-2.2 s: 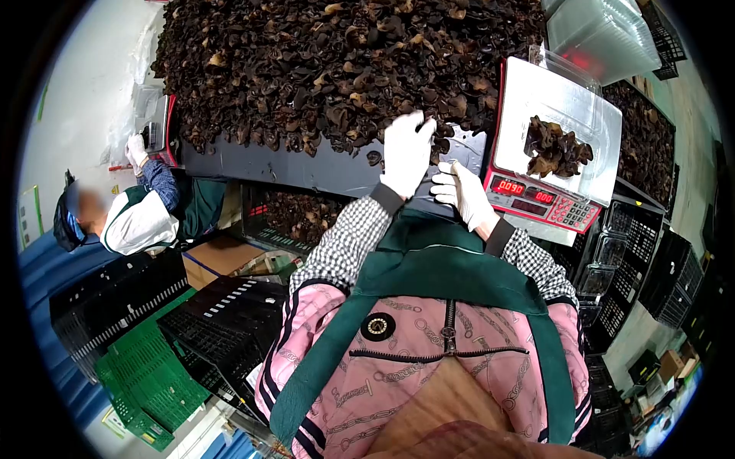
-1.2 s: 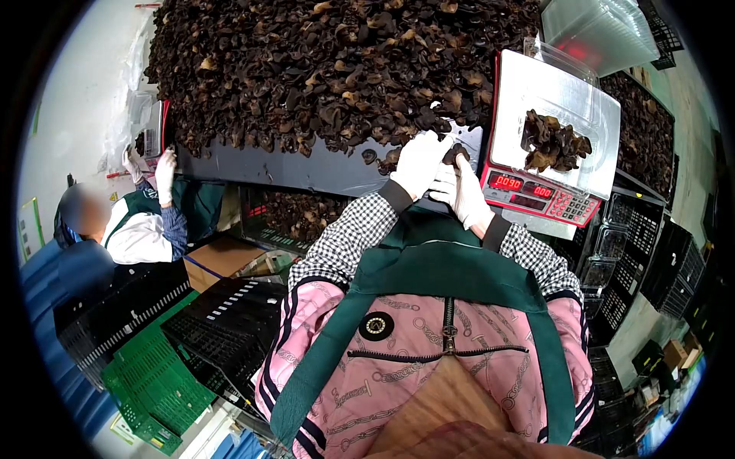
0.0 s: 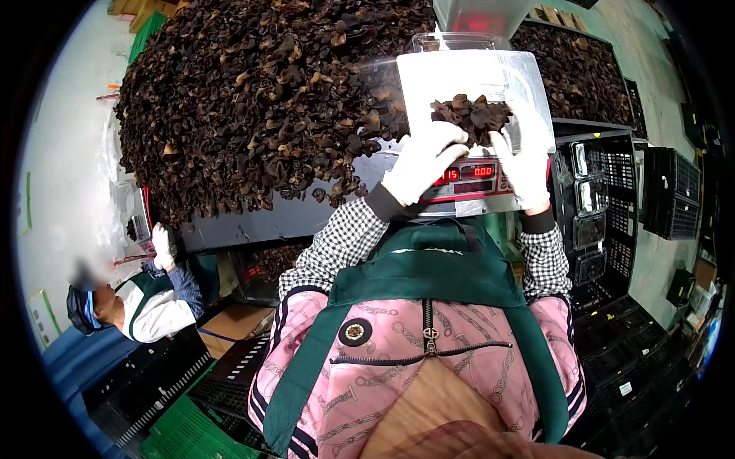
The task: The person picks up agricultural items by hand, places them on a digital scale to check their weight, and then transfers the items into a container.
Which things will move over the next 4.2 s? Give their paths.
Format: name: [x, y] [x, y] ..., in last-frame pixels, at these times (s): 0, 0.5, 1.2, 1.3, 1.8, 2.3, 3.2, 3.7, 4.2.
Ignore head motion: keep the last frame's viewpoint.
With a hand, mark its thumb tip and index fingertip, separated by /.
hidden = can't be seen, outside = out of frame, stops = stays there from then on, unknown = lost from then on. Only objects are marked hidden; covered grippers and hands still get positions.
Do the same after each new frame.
handful of wood ear mushrooms: hidden hidden hidden hidden hidden [388, 127] [389, 192] [385, 200] [390, 203]
left hand: [463, 155]/[463, 137] [422, 140]/[424, 126] [448, 112]/[454, 104] [453, 112]/[458, 103] [438, 104]/[442, 92] [382, 133]/[379, 121] [377, 168]/[380, 157] [366, 159]/[369, 149] [366, 128]/[365, 113]
right hand: [500, 132]/[509, 105] [493, 130]/[503, 107] [494, 126]/[499, 108] [494, 126]/[498, 108] [491, 126]/[496, 107] [508, 130]/[512, 107] [391, 171]/[376, 182] [381, 188]/[371, 177] [379, 185]/[374, 187]

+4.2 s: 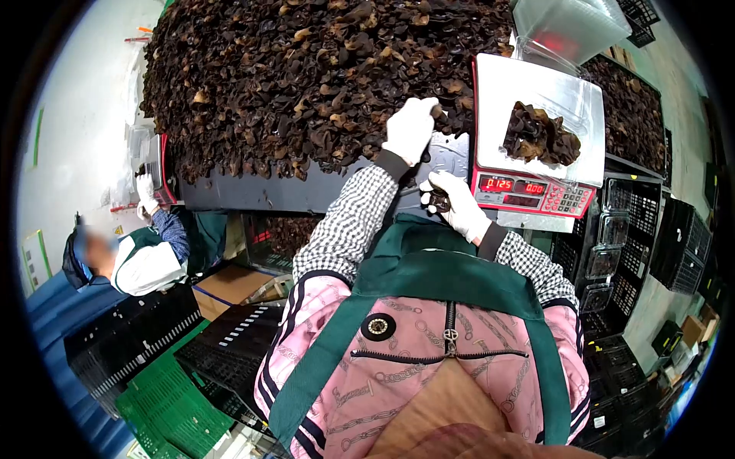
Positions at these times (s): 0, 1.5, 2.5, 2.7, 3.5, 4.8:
handful of wood ear mushrooms: [440, 200] [552, 143] hidden hidden hidden hidden
dark wood ear mushroom piece: hidden hidden hidden [435, 118] [527, 137] hidden
left hand: [432, 117]/[433, 101] [545, 137]/[543, 112] [452, 126]/[450, 116] [435, 115]/[434, 105] [524, 150]/[531, 137] [452, 123]/[458, 114]
right hand: [433, 179]/[426, 179] [557, 170]/[565, 129] [580, 181]/[587, 169] [586, 192]/[594, 179] [579, 144]/[580, 119] [594, 183]/[596, 171]

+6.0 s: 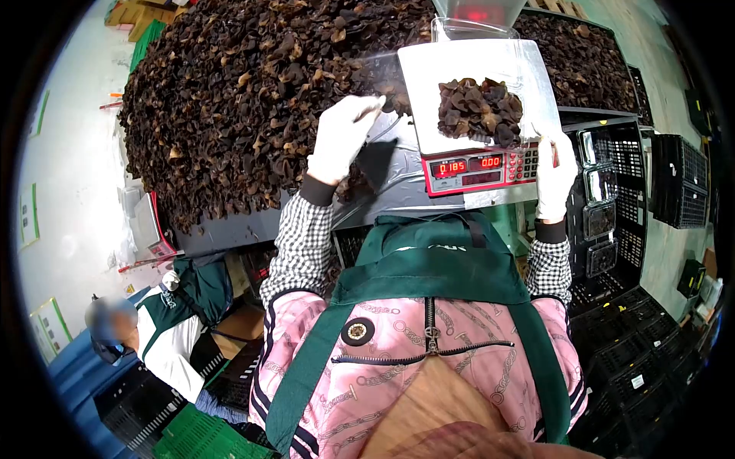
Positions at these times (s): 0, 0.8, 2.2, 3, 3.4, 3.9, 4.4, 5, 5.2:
brown wood ear mushroom piece: hidden hidden hidden hidden [473, 122] [478, 108] [480, 113] [437, 158] [370, 202]
left hand: [379, 111]/[378, 103] [373, 124]/[375, 117] [460, 128]/[461, 125] [472, 139]/[465, 121] [466, 132]/[458, 120] [470, 128]/[465, 114] [455, 107]/[446, 81] [431, 158]/[432, 147] [364, 203]/[363, 196]
right hand: [543, 138]/[543, 127] [531, 166]/[535, 149] [527, 142]/[522, 143] [533, 141]/[531, 138] [493, 130]/[490, 101] [496, 133]/[499, 95] [502, 117]/[501, 99] [452, 162]/[453, 144] [411, 199]/[403, 182]

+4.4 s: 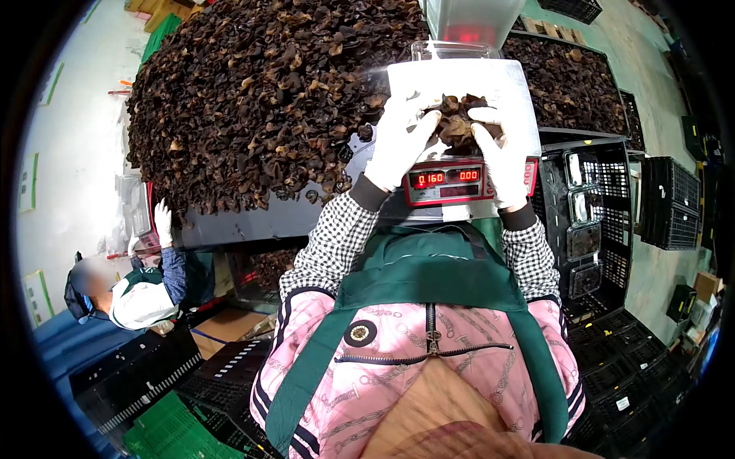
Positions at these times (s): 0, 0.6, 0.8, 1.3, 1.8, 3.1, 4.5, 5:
brown wood ear mushroom piece: [455, 124] [412, 164] [350, 206] hidden hidden hidden hidden hidden
handful of wood ear mushrooms: hidden hidden hidden hidden hidden [382, 226] [447, 113] hidden
dark wood ear mushroom piece: hidden hidden hidden hidden hidden hidden [333, 180] [348, 171]
left hand: [431, 118]/[425, 94] [406, 163]/[407, 154] [344, 206]/[344, 200] [300, 196]/[301, 190] [373, 178]/[371, 167] [329, 211]/[325, 203] [335, 187]/[326, 175] [351, 176]/[346, 163]
right hand: [475, 128]/[475, 111] [426, 169]/[428, 152] [387, 203]/[381, 188] [386, 213]/[383, 209] [398, 191]/[384, 206] [370, 218]/[355, 205] [451, 124]/[454, 94] [507, 150]/[508, 129]

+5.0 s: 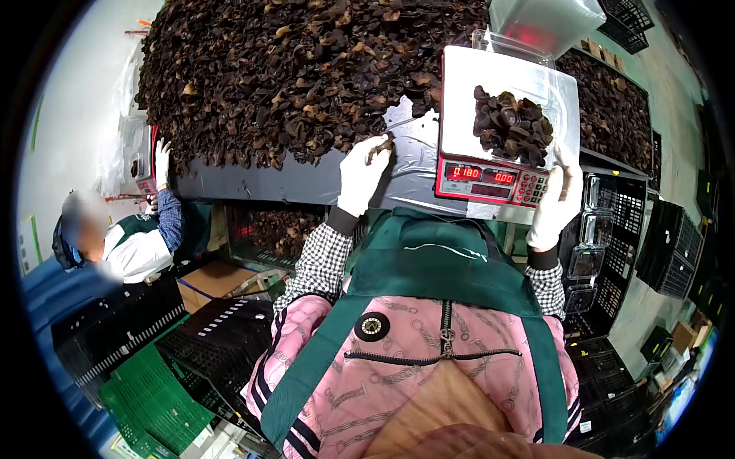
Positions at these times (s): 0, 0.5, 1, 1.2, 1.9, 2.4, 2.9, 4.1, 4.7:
clear plastic clamshell container: [512, 114] [512, 114] [512, 114] [512, 114] [512, 114] [517, 116] [522, 132] [570, 210] [572, 193]
dark wood ear mushroom piece: [382, 147] [474, 134] hidden hidden hidden hidden hidden hidden hidden
left hand: [384, 152]/[381, 137] [469, 146]/[475, 128] [478, 80]/[476, 67] [492, 114]/[501, 99] [470, 73]/[465, 66] [491, 20]/[492, 30] [473, 139]/[480, 112] [610, 47]/[626, 18] [566, 1]/outside
right hand: [557, 168]/[562, 148] [554, 187]/[558, 169] [569, 190]/[578, 177] [558, 174]/[567, 164] [561, 171]/[566, 163] [554, 167]/[546, 167] [553, 172]/[547, 168] [577, 215]/[568, 211] [571, 201]/[562, 209]

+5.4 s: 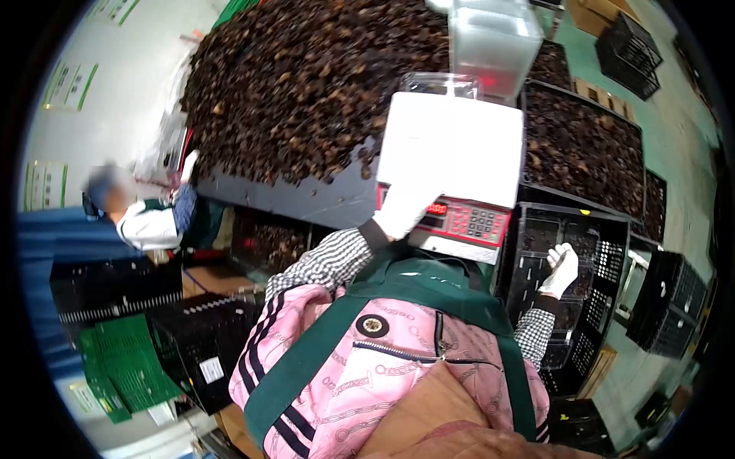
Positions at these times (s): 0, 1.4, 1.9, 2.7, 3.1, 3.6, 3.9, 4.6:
clear plastic clamshell container: [441, 135] [416, 139] stops
brown wood ear mushroom piece: hidden [367, 209] [349, 203] [327, 199] [341, 204] [423, 158] stops
small wood ear mushroom piece: hidden [343, 169] [324, 194] [304, 197] [293, 203] hidden hidden hidden
left hand: [439, 191]/[442, 180] [340, 168]/[345, 164] [322, 201]/[329, 183] [305, 204]/[310, 182] [287, 205]/[292, 197] [282, 178]/[280, 168] [303, 174]/[304, 165] [318, 173]/[313, 158]
right hand: [570, 250]/[565, 244] [371, 188]/[344, 187] [331, 192]/[329, 182] [316, 190]/[310, 187] [322, 194]/[319, 188] [372, 160]/[381, 139] [328, 187]/[329, 174] [334, 161]/[335, 157]

